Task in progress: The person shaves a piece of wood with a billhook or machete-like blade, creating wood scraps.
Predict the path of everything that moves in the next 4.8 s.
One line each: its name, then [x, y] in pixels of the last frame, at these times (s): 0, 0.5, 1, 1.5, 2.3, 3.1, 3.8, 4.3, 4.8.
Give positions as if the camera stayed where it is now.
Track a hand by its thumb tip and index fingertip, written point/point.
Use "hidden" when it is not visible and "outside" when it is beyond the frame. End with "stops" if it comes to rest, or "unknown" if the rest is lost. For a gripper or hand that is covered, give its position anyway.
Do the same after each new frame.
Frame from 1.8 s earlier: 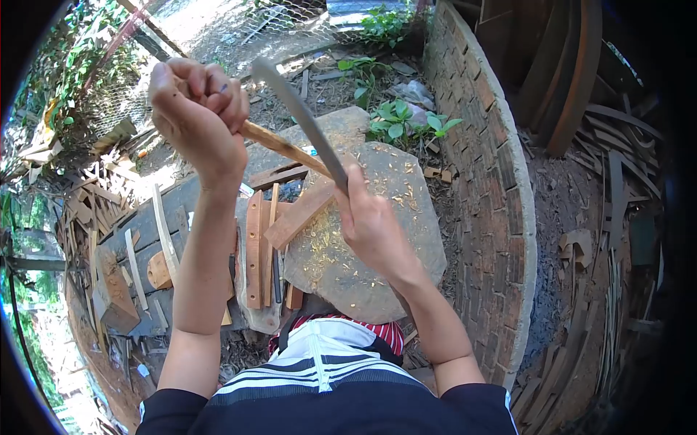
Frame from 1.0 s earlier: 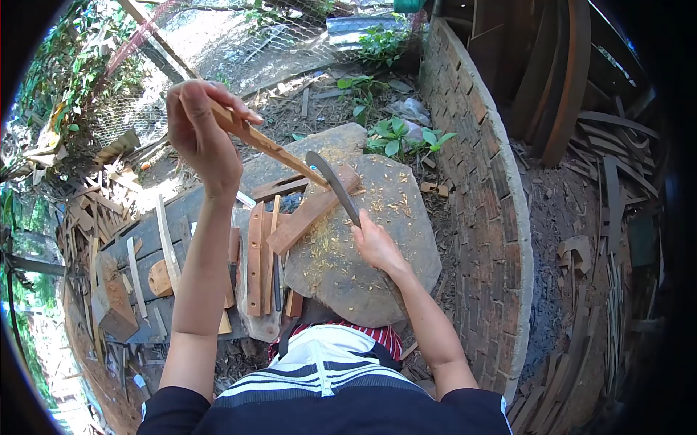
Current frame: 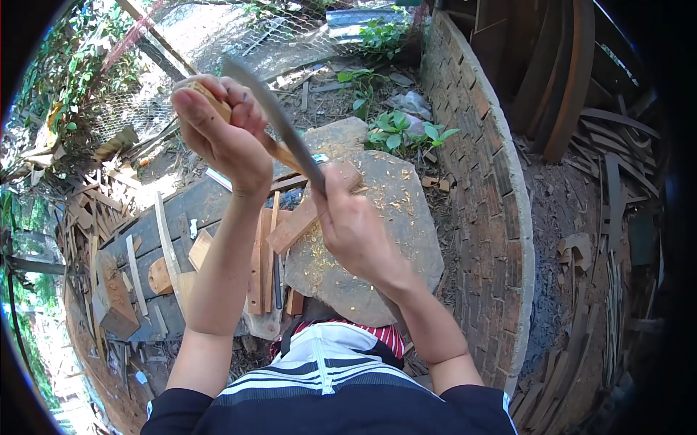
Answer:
curved billhook blade: [300, 152] [286, 170] [289, 172] [345, 200] [309, 178] [320, 166] [306, 181] [316, 185] [322, 182]
long tapered wooden stick: [265, 141] [237, 154] [242, 162] [249, 161] [278, 161] [267, 151] [252, 158] [260, 158] [271, 150]
left hand: [165, 99]/[214, 98] [147, 126]/[189, 116] [151, 136]/[191, 127] [149, 132]/[190, 127] [172, 112]/[217, 113] [153, 116]/[207, 110] [147, 133]/[195, 124] [154, 130]/[201, 123] [161, 113]/[214, 110]
right hand: [320, 197]/[327, 183] [317, 216]/[316, 193] [325, 225]/[321, 187] [359, 236]/[366, 218] [340, 227]/[340, 194] [341, 219]/[346, 194] [338, 233]/[336, 198] [343, 231]/[346, 207] [349, 226]/[351, 206]

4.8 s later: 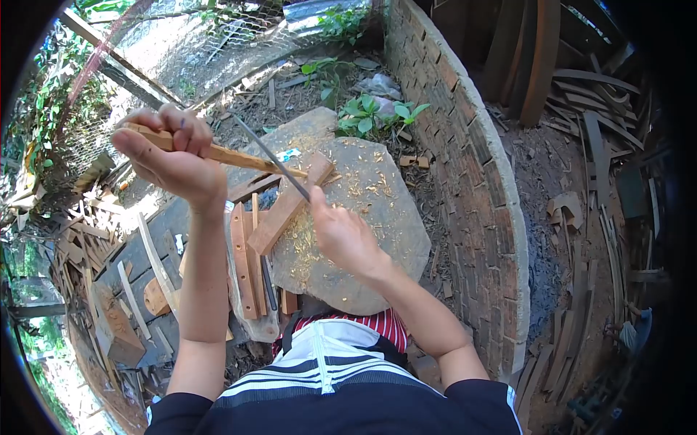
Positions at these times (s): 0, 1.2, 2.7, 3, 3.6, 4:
curved billhook blade: [290, 177] [309, 182] [321, 185] [320, 184] [311, 172] [273, 162]
long tapered wooden stick: [222, 154] [212, 139] [221, 134] [216, 127] [213, 131] [207, 140]
left hand: [111, 140]/[163, 126] [106, 117]/[148, 111] [115, 102]/[157, 98] [121, 111]/[158, 75] [134, 95]/[156, 96] [127, 113]/[150, 116]
right hand: [323, 217]/[322, 197] [327, 216]/[330, 198] [334, 209]/[340, 195] [334, 212]/[338, 197] [327, 207]/[332, 196] [311, 210]/[308, 191]

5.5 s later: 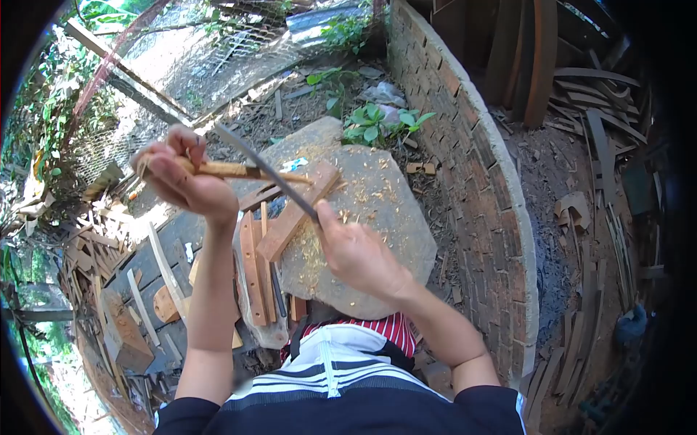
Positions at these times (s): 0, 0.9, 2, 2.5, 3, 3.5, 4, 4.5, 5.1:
curved billhook blade: [290, 191] [294, 190] [305, 186] [279, 182] [325, 192] [312, 186] [307, 185] [324, 193] [293, 175]
long tapered wooden stick: [223, 170] [230, 168] [220, 156] [215, 159] [219, 158] [232, 156] [232, 160] [232, 154] [229, 148]
left hand: [145, 158]/[167, 153] [140, 157]/[169, 149] [130, 130]/[151, 140] [123, 139]/[146, 150] [129, 140]/[154, 142] [134, 133]/[161, 137] [133, 137]/[162, 146] [134, 124]/[159, 141] [128, 119]/[159, 135]
right hand: [335, 239]/[326, 201] [337, 230]/[329, 204] [330, 222]/[333, 206] [312, 220]/[314, 190] [351, 228]/[350, 212] [335, 220]/[337, 205] [342, 224]/[338, 199] [349, 229]/[347, 211] [334, 218]/[324, 186]

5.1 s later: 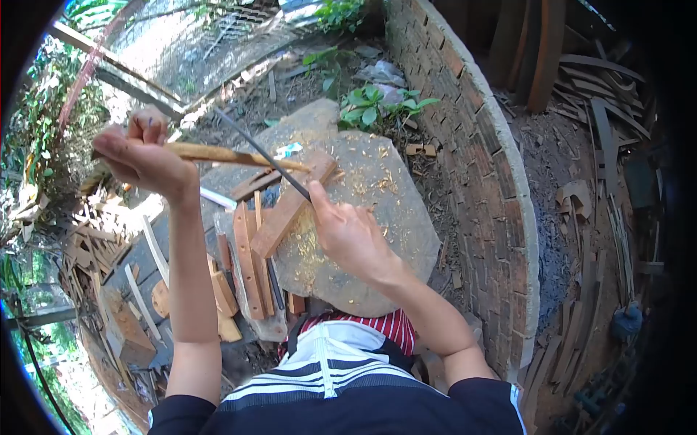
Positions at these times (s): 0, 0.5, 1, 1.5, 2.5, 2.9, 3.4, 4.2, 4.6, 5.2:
curved billhook blade: [283, 173] [292, 171] [314, 172] [316, 177] [320, 176] [295, 173] [326, 183] [296, 167] [295, 150] [303, 171]
long tapered wooden stick: [205, 153] [207, 143] [210, 139] [210, 139] [212, 120] [207, 132] [202, 135] stops
left hand: [86, 139]/[126, 147] [97, 104]/[133, 120] [106, 104]/[138, 116] [94, 123]/[143, 112] [100, 93]/[160, 94] [89, 107]/[146, 107] [82, 105]/[144, 99] [92, 113]/[144, 112] [92, 107]/[149, 106] [92, 113]/[146, 109]
right hand: [330, 219]/[318, 184] [336, 212]/[326, 179] [335, 211]/[337, 190] [336, 213]/[340, 193] [343, 216]/[345, 198] [324, 208]/[324, 184] [347, 210]/[348, 191] [325, 206]/[322, 178] [321, 196]/[320, 168] [329, 203]/[329, 181]

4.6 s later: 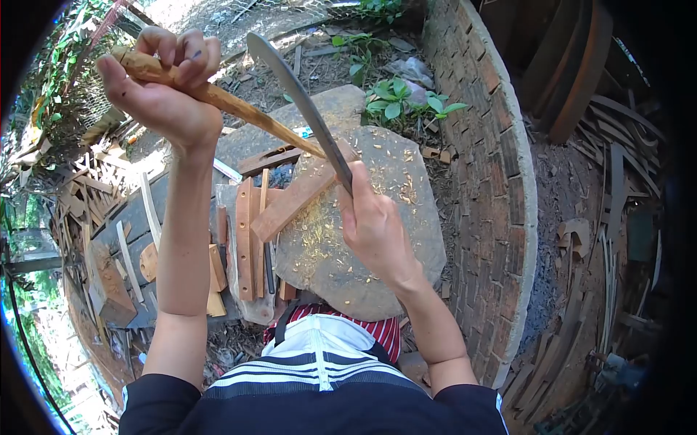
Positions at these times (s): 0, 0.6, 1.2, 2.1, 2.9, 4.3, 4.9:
curved billhook blade: [327, 141] [327, 163] [345, 170] [340, 167] [333, 160] [341, 172] [338, 168]
long tapered wooden stick: [230, 103] [227, 105] [230, 100] [230, 103] [223, 103] [242, 95] [238, 98]
left hand: [95, 59]/[167, 64] [94, 66]/[163, 67] [98, 55]/[166, 59] [105, 51]/[180, 62] [100, 54]/[171, 61] [121, 26]/[192, 42] [111, 38]/[177, 47]
right hand: [346, 198]/[350, 167] [349, 203]/[352, 179] [362, 206]/[364, 183] [355, 200]/[360, 184] [355, 200]/[357, 179] [357, 213]/[361, 192] [354, 206]/[358, 187]

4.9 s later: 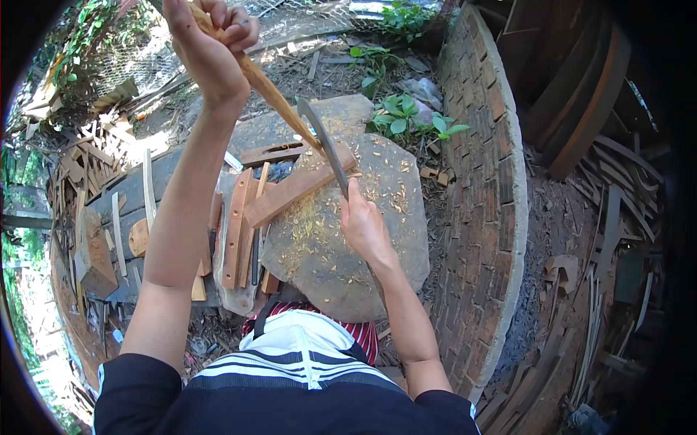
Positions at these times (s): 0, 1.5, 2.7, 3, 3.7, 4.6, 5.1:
curved billhook blade: [337, 166] [348, 139] [338, 176] [339, 160] [336, 173] [304, 155] [335, 148]
long tapered wooden stick: [258, 79] [268, 77] [261, 86] [263, 86] [245, 104] [241, 122] [237, 123]
left hand: [162, 2]/[214, 25] outside/[228, 12] [166, 3]/[214, 23] outside/[214, 19] [162, 28]/[202, 40] [138, 56]/[191, 62] [127, 68]/[184, 67]
right hand: [346, 204]/[353, 188] [350, 190]/[359, 167] [351, 210]/[356, 191] [350, 195]/[355, 176] [342, 203]/[353, 192] [322, 217]/[331, 200] [333, 215]/[337, 202]

